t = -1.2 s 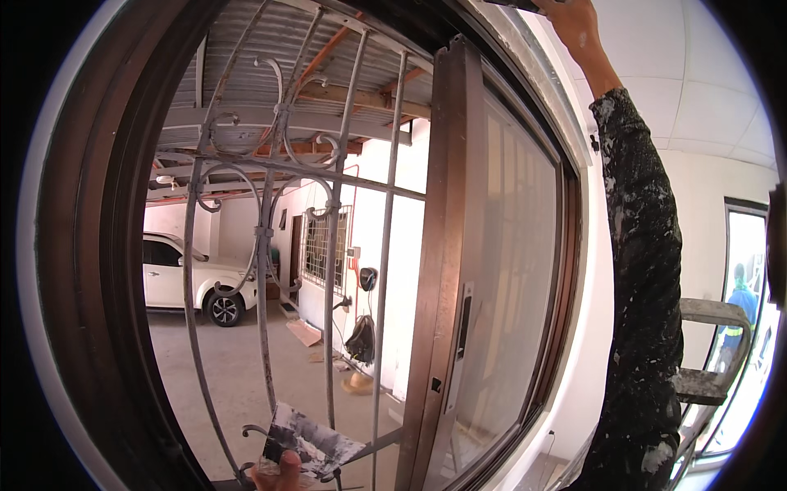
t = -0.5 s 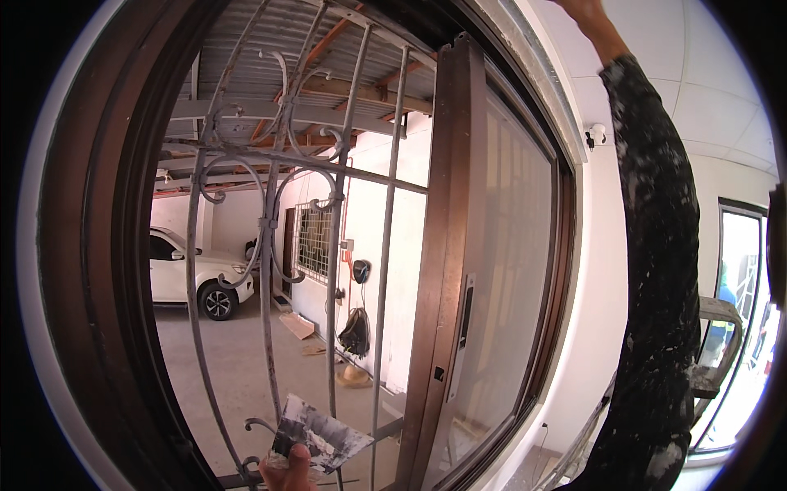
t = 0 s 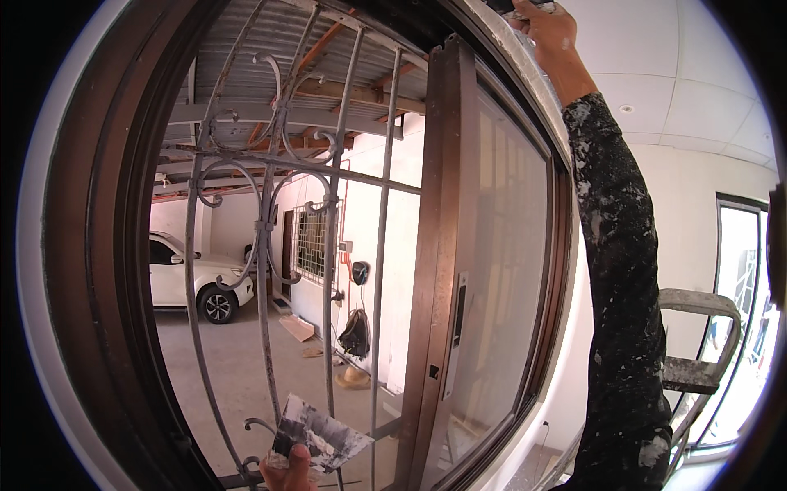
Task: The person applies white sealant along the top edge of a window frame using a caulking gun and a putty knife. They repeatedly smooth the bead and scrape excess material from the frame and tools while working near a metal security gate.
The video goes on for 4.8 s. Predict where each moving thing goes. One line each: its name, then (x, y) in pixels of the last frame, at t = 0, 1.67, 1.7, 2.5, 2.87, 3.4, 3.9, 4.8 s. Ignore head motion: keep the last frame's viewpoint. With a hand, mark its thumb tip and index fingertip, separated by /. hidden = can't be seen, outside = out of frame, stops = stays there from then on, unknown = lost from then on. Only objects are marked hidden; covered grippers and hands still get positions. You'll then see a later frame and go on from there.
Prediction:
gray putty knife smeared with white putty: (315, 436) (313, 439) (312, 439) (316, 436) (397, 444) (445, 448) (384, 390) (327, 436)
dark blue steel putty knife: (507, 6) (534, 36) (536, 39) (581, 115) (529, 270) (471, 392) (526, 405) (532, 53)
left hand: (301, 458)/(295, 432) (298, 463)/(285, 435) (299, 464)/(283, 433) (295, 440)/(294, 428) (366, 439)/(371, 413) (423, 415)/(441, 401) (350, 405)/(355, 372) (311, 453)/(307, 436)
right hand: outside/(532, 11) (528, 35)/(539, 40) (529, 38)/(539, 42) (583, 127)/(582, 127) (553, 245)/(534, 236) (480, 351)/(470, 346) (542, 392)/(529, 372) (551, 64)/(558, 54)

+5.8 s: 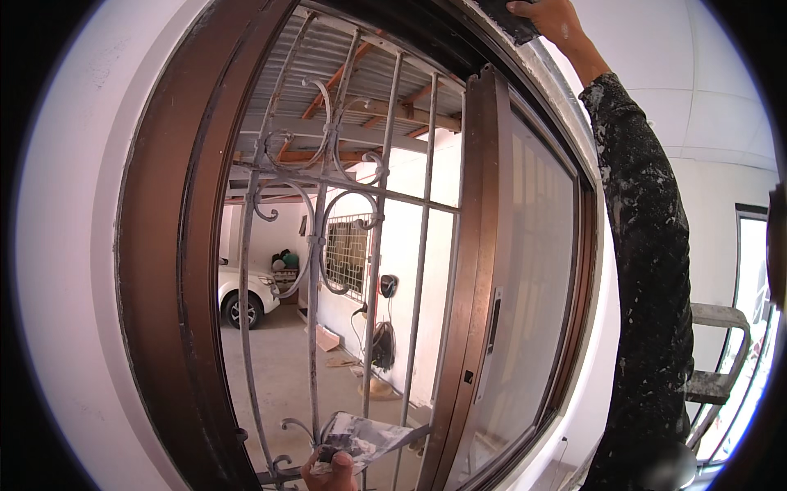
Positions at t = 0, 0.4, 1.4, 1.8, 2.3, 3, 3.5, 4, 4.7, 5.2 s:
dark blue steel putty knife: (507, 17) (504, 19) (499, 15) (537, 9) (510, 17) (535, 36) (549, 48) (534, 24) (537, 32) (562, 55)
left hand: (347, 460)/(346, 449) (343, 462)/(342, 449) (344, 460)/(349, 453) (349, 457)/(353, 452) (346, 458)/(350, 450) (335, 467)/(334, 441) stops
right hand: (514, 8)/(524, 8) (511, 4)/(520, 2) outside outside (511, 3)/(523, 15) (513, 6)/(522, 14) (547, 61)/(554, 62) (529, 31)/(538, 32) (533, 36)/(542, 38) (559, 67)/(566, 73)

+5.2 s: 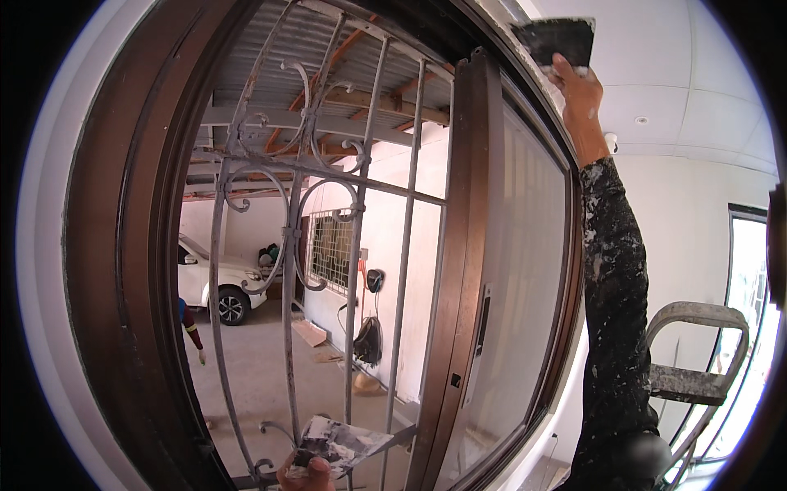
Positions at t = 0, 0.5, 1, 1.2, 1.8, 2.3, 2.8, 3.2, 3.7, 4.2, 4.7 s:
gray putty knife smeared with white putty: (337, 443) (339, 444) (345, 445) (343, 446) (341, 447) (342, 446) (402, 400) (400, 425) (344, 443) stops
dark blue steel putty knife: (557, 42) outside (533, 4) outside (545, 33) (592, 115) (469, 362) (548, 287) (523, 4) (516, 15) (551, 43)
left hand: (318, 469)/(317, 444) (324, 467)/(327, 451) (327, 465)/(333, 452) (325, 460)/(329, 457) (324, 458)/(327, 461) (318, 449)/(328, 442) (381, 410)/(390, 371) (357, 420)/(376, 394) (319, 442)/(327, 427) (318, 445)/(322, 433) (318, 449)/(320, 439)
right hand: (554, 54)/(562, 61) outside/(510, 0) (533, 9)/(539, 14) outside/(517, 1) (543, 48)/(552, 50) (595, 132)/(594, 133) (504, 350)/(480, 342) (575, 292)/(559, 281) outside/(537, 8) outside/(524, 8) (549, 51)/(557, 62)

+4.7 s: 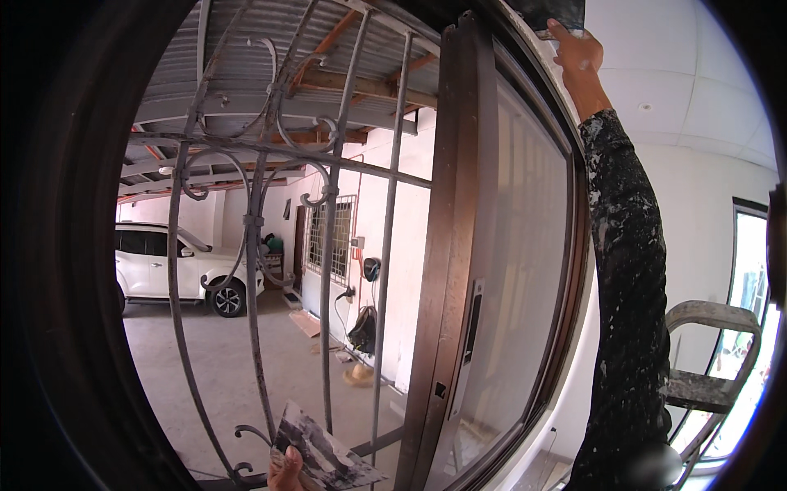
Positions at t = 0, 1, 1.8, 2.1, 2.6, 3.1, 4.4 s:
dark blue steel putty knife: (550, 14) outside outside outside (562, 30) outside outside
right hand: (547, 21)/(557, 34) outside outside (535, 3)/(544, 17) (562, 44)/(573, 56) outside/(532, 0) outside

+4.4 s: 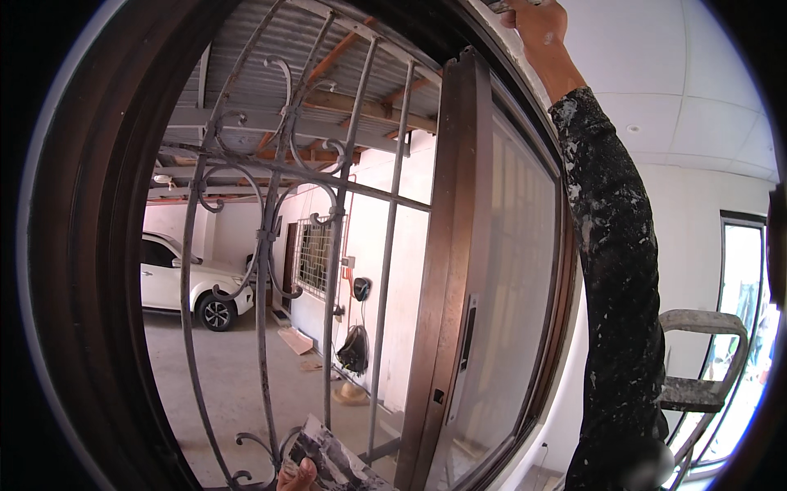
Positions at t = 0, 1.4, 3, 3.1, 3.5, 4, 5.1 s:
gray putty knife smeared with white putty: (328, 458) (371, 472) (327, 447) (327, 446) (339, 451) (450, 489) (350, 483)
dark blue steel putty knife: (504, 4) (596, 183) (543, 41) (546, 45) (590, 131) (540, 426) (558, 93)
left hand: (309, 465)/(309, 459) (342, 468)/(349, 461) (300, 444)/(312, 427) (299, 444)/(311, 427) (312, 448)/(327, 433) (420, 471)/(431, 466) (328, 479)/(322, 474)
right hand: outside/(516, 0) (607, 201)/(601, 203) (547, 45)/(553, 54) (551, 53)/(556, 62) (593, 146)/(591, 153) (560, 422)/(537, 407) (562, 97)/(570, 94)

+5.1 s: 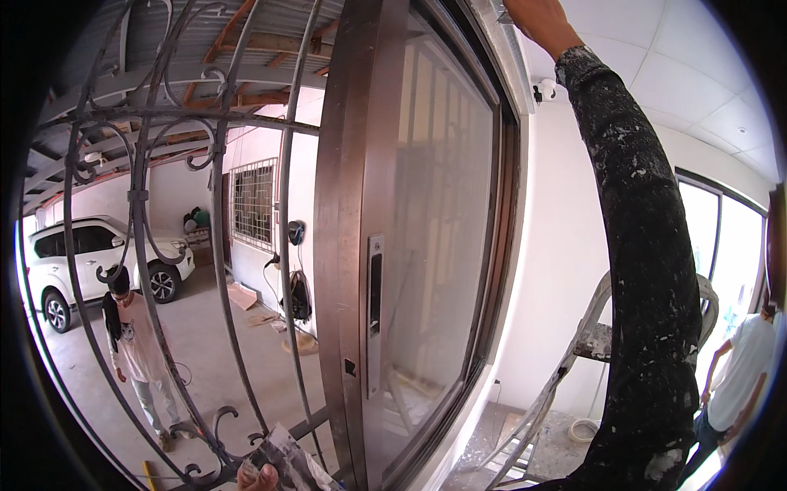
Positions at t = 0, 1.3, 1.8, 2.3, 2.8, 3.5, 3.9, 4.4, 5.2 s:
gray putty knife smeared with white putty: (290, 464) (285, 475) (287, 471) (377, 479) (477, 462) (444, 435) (403, 388) (239, 314) (242, 397)
dark blue steel putty knife: (503, 10) hidden outside (497, 360) (581, 362) (506, 444) (520, 396) (506, 324) (393, 340)
left hand: (267, 462)/(260, 457) (261, 467)/(258, 490) (261, 469)/(262, 481) (355, 461)/(365, 455) (466, 436)/(470, 438) (423, 415)/(436, 397) (373, 413)/(369, 380) (230, 378)/(189, 304) (264, 434)/(209, 377)
right hand: (508, 15)/(518, 12) outside outside (540, 323)/(516, 325) (576, 402)/(596, 346) (522, 419)/(508, 417) (528, 404)/(548, 384) (508, 334)/(547, 330) (465, 339)/(486, 345)

